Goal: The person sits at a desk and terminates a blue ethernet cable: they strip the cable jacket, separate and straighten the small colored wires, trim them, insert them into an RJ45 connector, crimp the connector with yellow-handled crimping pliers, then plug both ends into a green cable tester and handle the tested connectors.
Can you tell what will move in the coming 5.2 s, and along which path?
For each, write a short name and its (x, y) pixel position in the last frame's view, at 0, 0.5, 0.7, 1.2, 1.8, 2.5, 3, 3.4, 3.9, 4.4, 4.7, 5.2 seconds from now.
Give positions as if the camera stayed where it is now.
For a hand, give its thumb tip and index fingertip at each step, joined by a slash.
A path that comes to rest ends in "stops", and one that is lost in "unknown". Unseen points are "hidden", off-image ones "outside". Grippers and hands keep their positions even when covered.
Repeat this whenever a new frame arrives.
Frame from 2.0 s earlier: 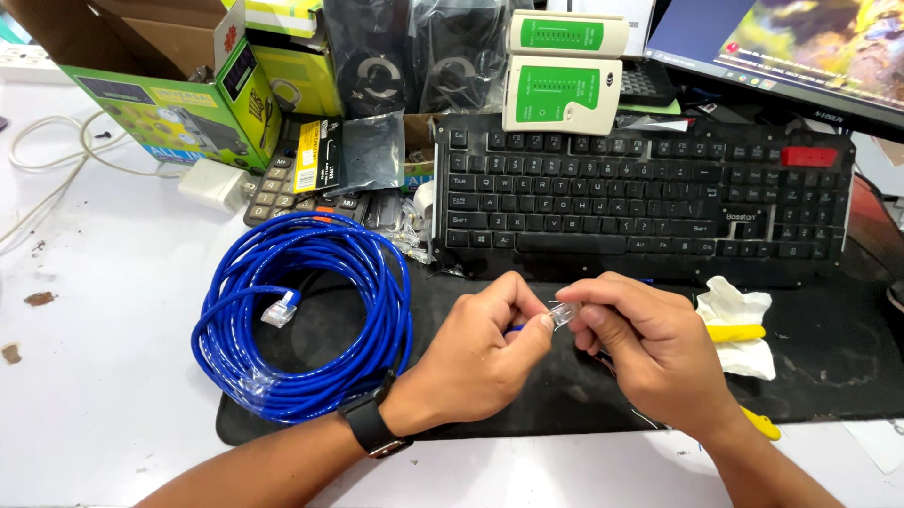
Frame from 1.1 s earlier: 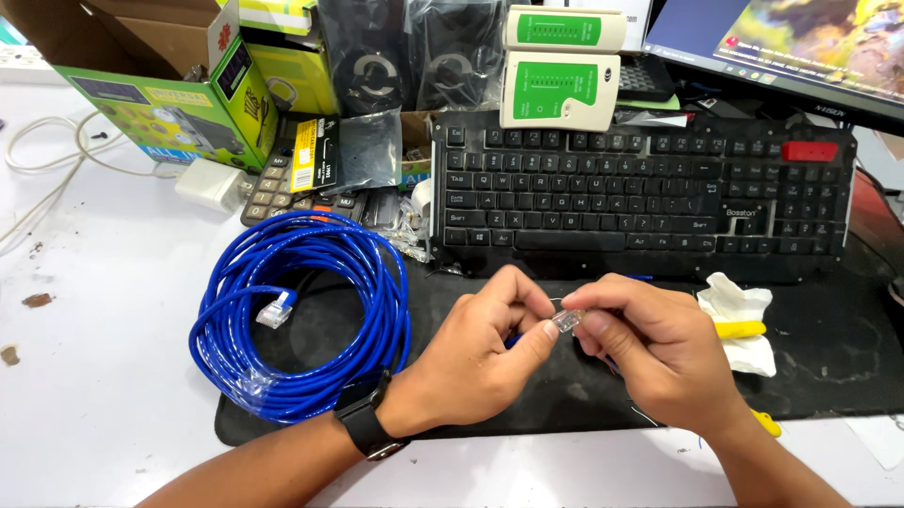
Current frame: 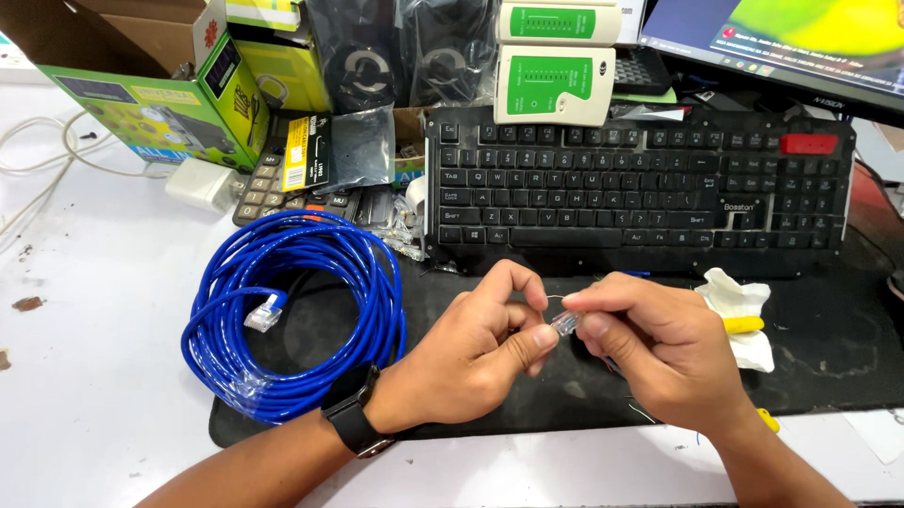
clear RJ45 connector: (565, 323) (608, 285) hidden hidden hidden hidden hidden hidden hidden hidden hidden hidden
left hand: (550, 333)/(538, 310) (552, 320)/(544, 320) (544, 328)/(542, 322) (523, 329)/(524, 332) (539, 341)/(531, 344) (522, 346)/(519, 346) (515, 347)/(511, 335) (523, 341)/(517, 325) (531, 333)/(526, 329) (529, 323)/(528, 332) (532, 328)/(532, 336) (532, 346)/(520, 347)
right hand: (589, 323)/(574, 307) (618, 285)/(603, 275) (598, 283)/(587, 306) (577, 307)/(557, 315) (576, 324)/(556, 325) (533, 335)/(539, 331) (531, 334)/(538, 332) (535, 322)/(539, 331) (545, 319)/(547, 330) (567, 331)/(557, 317) (556, 329)/(552, 326) (543, 331)/(544, 333)

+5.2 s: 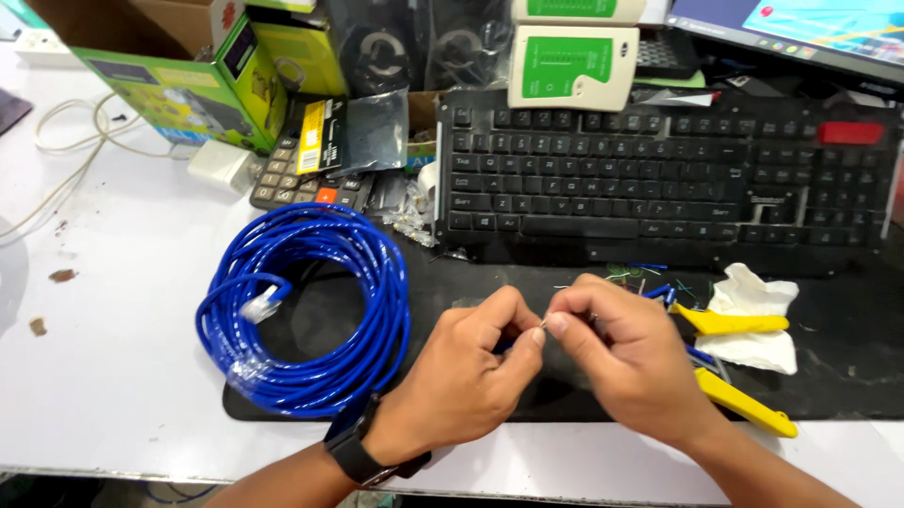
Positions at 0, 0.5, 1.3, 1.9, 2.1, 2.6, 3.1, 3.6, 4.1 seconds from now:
coiled blue ethernet cable: (304, 309) (295, 313) (303, 311) (312, 312) (311, 311) (302, 310) (306, 309) (329, 312) (328, 315)
left hand: (540, 336)/(528, 337) (535, 338)/(517, 336) (538, 338)/(520, 340) (545, 330)/(533, 331) (552, 338)/(535, 339) (530, 336)/(523, 326) (538, 320)/(536, 330) (562, 300)/(544, 308) (559, 304)/(545, 314)
right hand: (554, 322)/(554, 325) (541, 327)/(543, 335) (549, 324)/(553, 334) (566, 330)/(554, 316) (563, 322)/(561, 323) (541, 313)/(544, 308) (557, 308)/(560, 310) (570, 290)/(553, 297) (605, 276)/(584, 280)

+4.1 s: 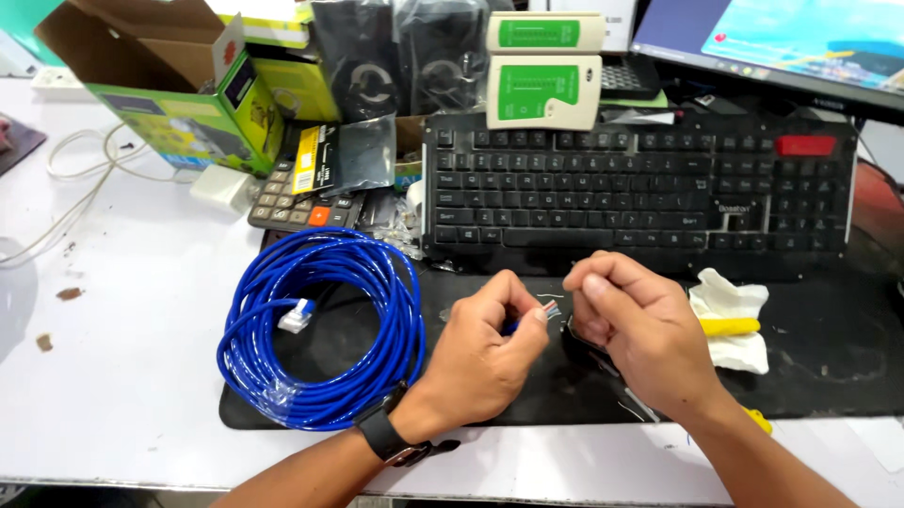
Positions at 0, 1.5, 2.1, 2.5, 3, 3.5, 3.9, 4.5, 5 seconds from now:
clear RJ45 connector: hidden hidden hidden hidden (617, 286) (604, 276) (592, 292) (583, 305) (574, 310)
left hand: (543, 312)/(531, 322) (557, 328)/(556, 307) (554, 310)/(546, 303) (556, 312)/(552, 305) (555, 316)/(547, 320) stops
right hand: (587, 285)/(567, 289) (579, 308)/(569, 321) (566, 300)/(567, 310) (574, 301)/(572, 310) (606, 301)/(600, 277) (602, 298)/(575, 271) (604, 299)/(593, 279) (600, 313)/(588, 287) (591, 319)/(580, 294)

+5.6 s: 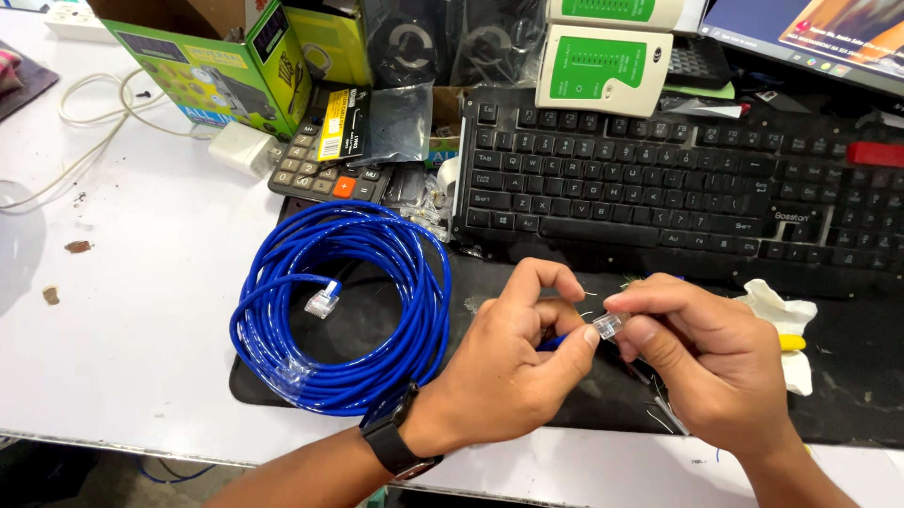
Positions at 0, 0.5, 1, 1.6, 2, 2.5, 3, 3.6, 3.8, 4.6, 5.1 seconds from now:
clear RJ45 connector: (609, 325) (606, 333) (608, 339) (604, 329) (612, 318) (605, 322) (602, 324) (610, 334) (607, 333) (618, 328) (617, 282)
left hand: (591, 338)/(573, 297) (589, 344)/(569, 317) (588, 347)/(566, 321) (581, 344)/(584, 311) (587, 334)/(584, 362) (587, 335)/(580, 374) (586, 339)/(586, 381) (576, 324)/(593, 374) (578, 325)/(599, 364) (596, 344)/(580, 337) (604, 318)/(599, 296)
right hand: (634, 326)/(613, 308) (629, 331)/(611, 314) (627, 340)/(613, 314) (623, 326)/(610, 308) (632, 315)/(620, 298) (621, 318)/(609, 297) (620, 324)/(605, 298) (632, 340)/(617, 315) (627, 337)/(610, 313) (627, 338)/(601, 294) (580, 319)/(553, 318)

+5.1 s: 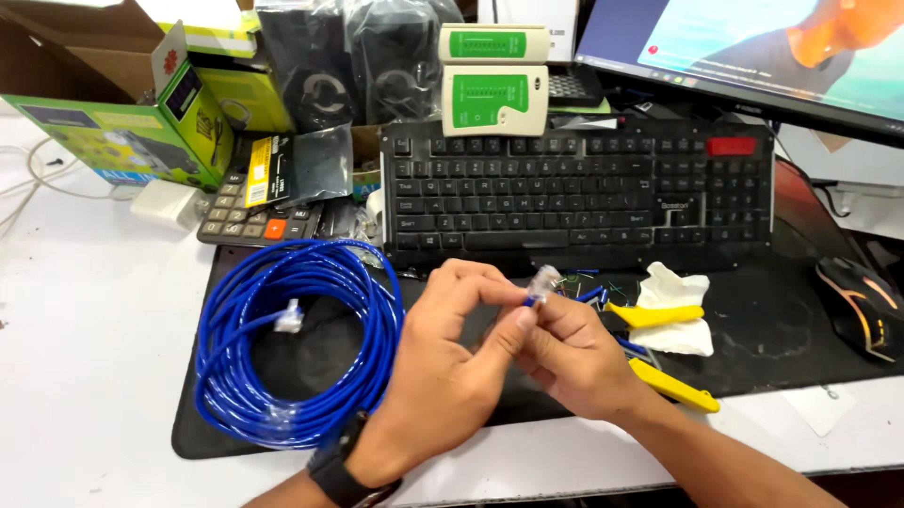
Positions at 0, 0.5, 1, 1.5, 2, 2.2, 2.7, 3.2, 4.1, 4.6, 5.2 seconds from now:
coiled blue ethernet cable: (299, 344) (371, 358) (377, 362) (382, 369) (383, 371) (378, 367) (372, 354) (372, 348) (380, 364) (383, 360) (399, 366)
clear RJ45 connector: (542, 282) (469, 292) (454, 328) (472, 334) hidden hidden hidden (453, 314) (469, 342) (487, 287) (509, 333)
left hand: (530, 316)/(524, 296) (456, 304)/(453, 292) (450, 337)/(431, 332) (469, 340)/(456, 345) (460, 368)/(460, 356) (454, 370)/(456, 359) (445, 354)/(444, 347) (451, 325)/(445, 322) (447, 361)/(454, 347) (478, 312)/(476, 267) (498, 341)/(532, 312)
right hand: (519, 322)/(496, 325) (494, 321)/(487, 304) (495, 346)/(483, 331) (501, 344)/(497, 338) (507, 357)/(504, 357) (502, 359)/(499, 356) (478, 342)/(476, 345) (491, 324)/(486, 323) (497, 351)/(494, 348) (505, 300)/(493, 309) (516, 321)/(506, 319)

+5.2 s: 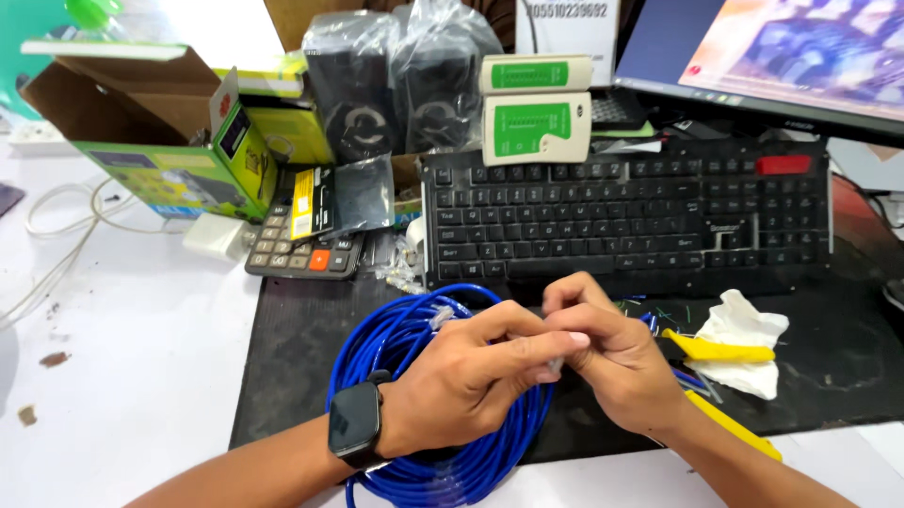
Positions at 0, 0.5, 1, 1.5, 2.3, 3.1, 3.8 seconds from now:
coiled blue ethernet cable: (441, 397) (436, 401) (432, 398) (430, 400) (422, 398) stops
clear RJ45 connector: (554, 363) (567, 375) (562, 368) (574, 325) (557, 269) hidden hidden
yellow-handled crimping pliers: (678, 370) (678, 370) (678, 370) (678, 370) (692, 311) (637, 329) (612, 337)
left hand: (544, 372)/(581, 344) (553, 381)/(590, 357) (547, 382)/(576, 347) (564, 337)/(588, 321) (545, 286)/(551, 292) (542, 292)/(555, 289) (515, 311)/(530, 313)
right hand: (558, 348)/(548, 346) (564, 362)/(543, 346) (557, 351)/(536, 339) (659, 403)/(640, 303) (676, 378)/(671, 263) (638, 383)/(602, 304) (615, 379)/(571, 337)

